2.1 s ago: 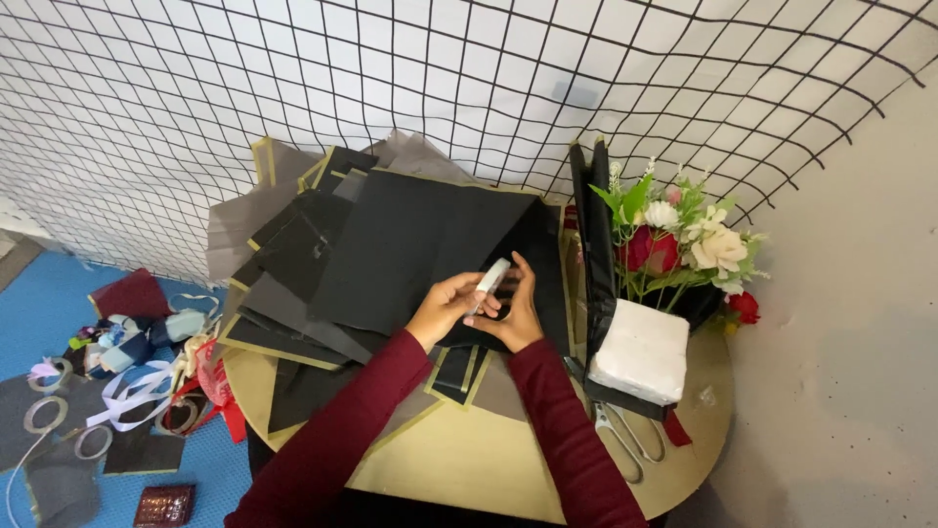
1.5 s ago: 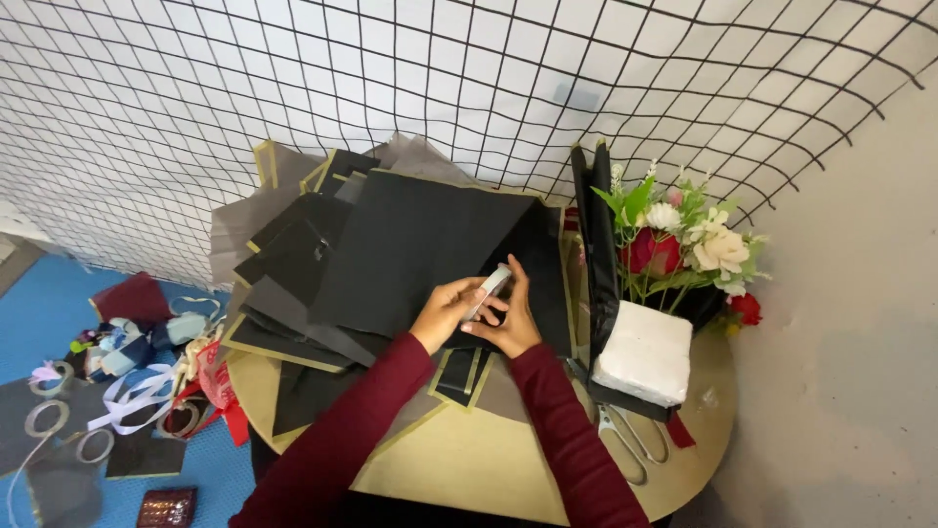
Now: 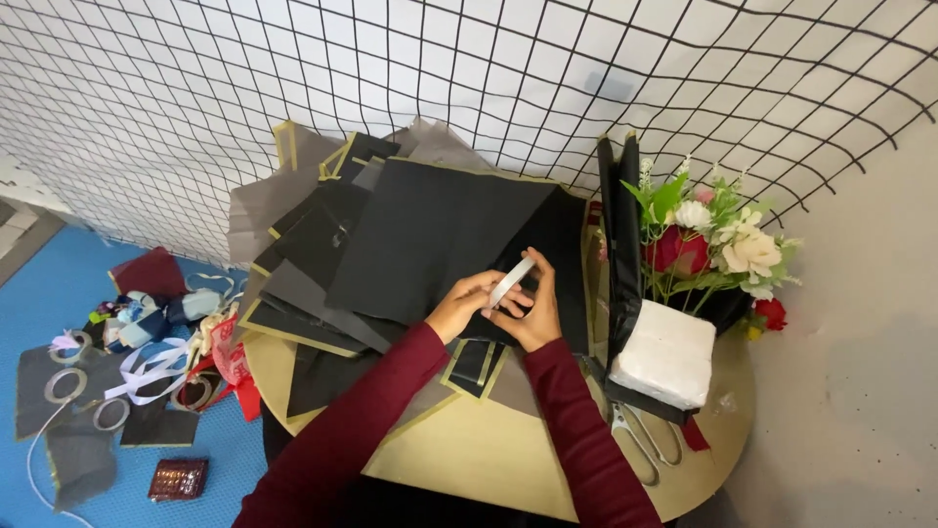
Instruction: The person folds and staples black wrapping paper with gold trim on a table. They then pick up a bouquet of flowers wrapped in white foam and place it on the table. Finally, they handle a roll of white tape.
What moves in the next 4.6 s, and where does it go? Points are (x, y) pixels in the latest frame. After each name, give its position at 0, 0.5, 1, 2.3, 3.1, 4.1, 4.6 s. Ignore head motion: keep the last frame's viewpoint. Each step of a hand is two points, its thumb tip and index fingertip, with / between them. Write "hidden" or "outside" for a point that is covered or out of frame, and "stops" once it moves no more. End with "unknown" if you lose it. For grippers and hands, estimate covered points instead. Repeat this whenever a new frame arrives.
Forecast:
right hand: (484, 314)/(530, 249) (487, 314)/(509, 262) (482, 312)/(536, 244) (487, 315)/(519, 253) (491, 312)/(537, 245) stops

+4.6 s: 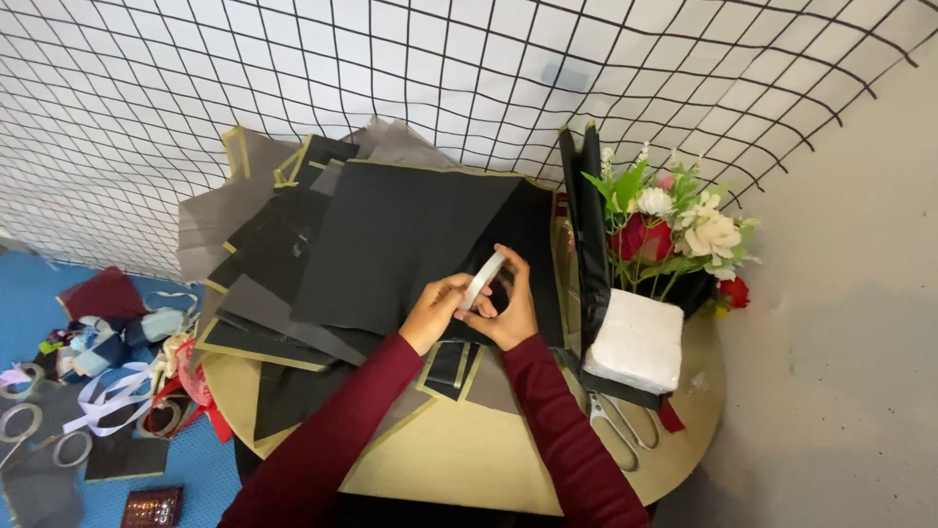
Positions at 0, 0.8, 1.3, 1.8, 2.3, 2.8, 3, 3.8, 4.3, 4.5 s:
roll of white tape: (482, 282) (485, 281) (481, 285) (488, 279) (485, 281) (479, 288) (483, 290) (503, 288) stops
left hand: (472, 297)/(496, 286) (475, 313)/(492, 294) (471, 306)/(487, 298) (477, 312)/(491, 301) (475, 314)/(486, 306) (475, 305)/(488, 302) (477, 294)/(475, 256) (489, 310)/(492, 298) (483, 316)/(492, 312) (482, 313)/(492, 311)
right hand: (459, 316)/(501, 250) (461, 317)/(508, 243) (459, 322)/(493, 249) (465, 316)/(504, 245) (462, 318)/(497, 251) (457, 322)/(490, 255) (466, 331)/(488, 250) (520, 269)/(520, 253) (513, 268)/(512, 260) (515, 268)/(512, 260)

